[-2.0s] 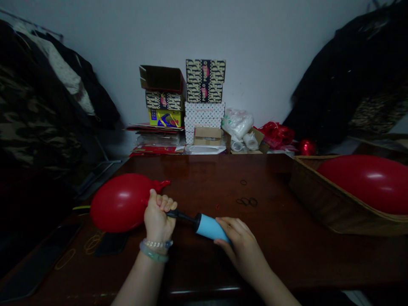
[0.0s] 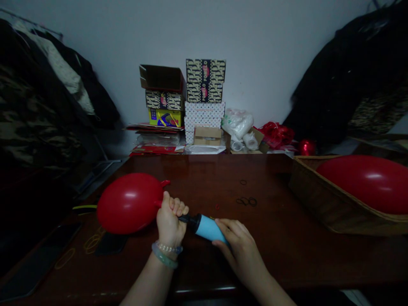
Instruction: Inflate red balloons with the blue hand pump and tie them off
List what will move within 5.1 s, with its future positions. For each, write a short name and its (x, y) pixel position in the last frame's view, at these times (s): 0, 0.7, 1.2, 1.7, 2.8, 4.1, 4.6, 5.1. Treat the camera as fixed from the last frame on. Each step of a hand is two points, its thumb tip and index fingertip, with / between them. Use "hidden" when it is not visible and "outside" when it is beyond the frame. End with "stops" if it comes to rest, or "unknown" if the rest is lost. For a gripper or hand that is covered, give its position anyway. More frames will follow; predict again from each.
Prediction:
inflated red balloon: (130, 204) (115, 208) (127, 206) (111, 210) (105, 205) (108, 205) (129, 207) (128, 203)
blue hand pump: (207, 227) (215, 223) (208, 226) (214, 222) (215, 224) (213, 227) (208, 227) (206, 228)
left hand: (168, 191)/(170, 209) (155, 187)/(158, 205) (166, 189)/(168, 207) (152, 186)/(154, 203) (152, 187)/(156, 205) (155, 188)/(159, 206) (165, 190)/(167, 208) (163, 190)/(165, 208)
right hand: (217, 240)/(214, 221) (226, 234)/(223, 217) (218, 240)/(215, 220) (225, 234)/(222, 217) (226, 236)/(221, 216) (223, 239)/(219, 219) (218, 240)/(214, 220) (216, 241)/(213, 221)

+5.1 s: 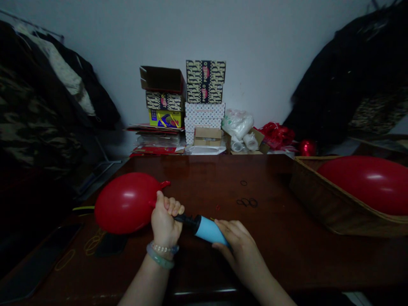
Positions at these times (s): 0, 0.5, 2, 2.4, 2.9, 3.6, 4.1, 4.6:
inflated red balloon: (127, 203) (122, 203) (129, 203) (126, 204) (123, 207) (118, 205) (126, 206) (125, 203)
right hand: (217, 243)/(213, 222) (225, 239)/(221, 220) (217, 243)/(215, 222) (220, 242)/(216, 220) (221, 239)/(218, 219) (221, 240)/(217, 219) (220, 241)/(216, 221) (216, 244)/(213, 223)

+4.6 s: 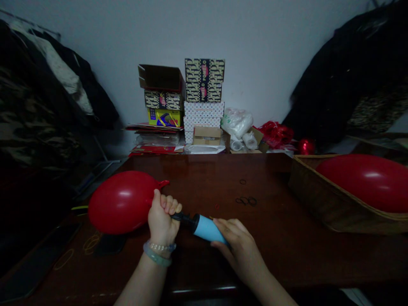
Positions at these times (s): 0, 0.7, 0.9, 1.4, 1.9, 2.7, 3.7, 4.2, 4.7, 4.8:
inflated red balloon: (123, 202) (127, 204) (129, 204) (111, 208) (128, 204) (113, 208) (110, 206) (127, 206) stops
blue hand pump: (205, 228) (207, 228) (206, 228) (212, 223) (206, 228) (214, 223) (213, 223) (210, 226) (204, 229) (205, 229)
left hand: (161, 189)/(161, 208) (164, 190)/(165, 209) (166, 191)/(168, 210) (149, 187)/(152, 204) (165, 190)/(167, 209) (154, 187)/(157, 205) (154, 187)/(157, 205) (160, 190)/(163, 208) (165, 192)/(168, 211) (165, 191)/(168, 210)
right hand: (215, 242)/(212, 221) (217, 241)/(214, 220) (215, 241)/(213, 221) (224, 236)/(220, 216) (217, 240)/(214, 220) (224, 235)/(220, 215) (223, 237)/(219, 217) (221, 238)/(217, 219) (215, 245)/(212, 222) (216, 245)/(211, 221)

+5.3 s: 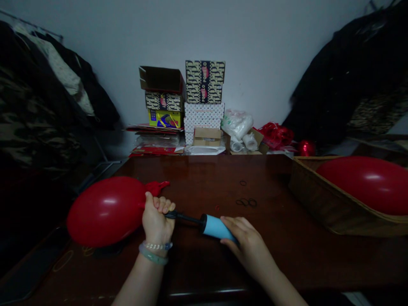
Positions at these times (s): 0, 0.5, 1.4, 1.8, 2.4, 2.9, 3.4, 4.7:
inflated red balloon: (106, 212) (126, 207) (120, 210) (125, 205) (103, 212) (130, 206) (100, 211) (102, 208)
blue hand pump: (213, 226) (204, 232) (208, 227) (204, 230) (211, 226) (203, 231) (210, 225) (211, 226)
left hand: (152, 190)/(155, 208) (163, 195)/(167, 214) (158, 191)/(159, 210) (162, 195)/(168, 213) (146, 189)/(152, 207) (162, 194)/(166, 213) (145, 190)/(149, 207) (148, 190)/(154, 209)
right hand: (226, 239)/(220, 218) (216, 245)/(211, 223) (221, 241)/(216, 220) (216, 245)/(212, 223) (224, 238)/(219, 218) (215, 244)/(211, 223) (222, 238)/(218, 218) (222, 238)/(219, 219)

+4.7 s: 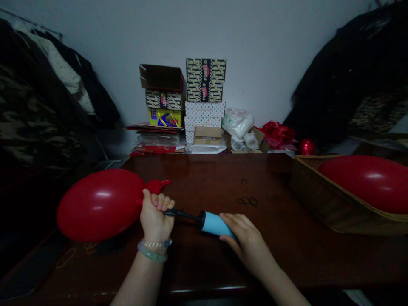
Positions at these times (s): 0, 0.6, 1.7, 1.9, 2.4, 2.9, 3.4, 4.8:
inflated red balloon: (101, 205) (123, 207) (127, 203) (118, 207) (105, 203) (121, 209) (95, 204) (106, 203)
left hand: (148, 187)/(154, 206) (164, 190)/(166, 210) (161, 191)/(167, 211) (162, 189)/(167, 210) (150, 188)/(155, 207) (161, 189)/(165, 209) (144, 187)/(150, 206) (150, 187)/(153, 206)
right hand: (223, 236)/(220, 216) (217, 240)/(213, 220) (216, 241)/(212, 220) (216, 240)/(213, 216) (222, 238)/(218, 217) (216, 239)/(214, 218) (224, 238)/(220, 216) (223, 239)/(219, 217)

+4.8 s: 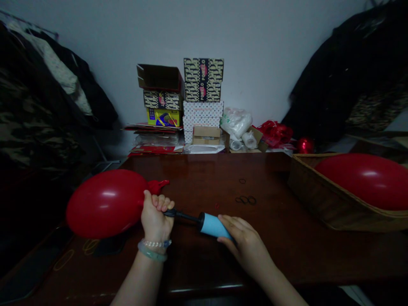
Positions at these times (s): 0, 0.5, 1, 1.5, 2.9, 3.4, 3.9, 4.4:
inflated red balloon: (107, 204) (132, 199) (99, 213) (130, 202) (132, 203) (102, 211) (128, 201) (104, 207)
blue hand pump: (210, 224) (207, 227) (210, 225) (205, 228) (203, 229) (213, 225) (206, 229) (210, 225)
left hand: (150, 188)/(154, 206) (166, 190)/(170, 210) (148, 188)/(152, 207) (163, 190)/(165, 210) (162, 191)/(166, 211) (150, 187)/(153, 205) (166, 191)/(167, 211) (146, 188)/(152, 207)
right hand: (223, 238)/(219, 216) (218, 241)/(214, 220) (223, 239)/(218, 217) (216, 242)/(213, 221) (215, 244)/(210, 221) (224, 237)/(220, 217) (217, 244)/(212, 222) (222, 238)/(217, 217)

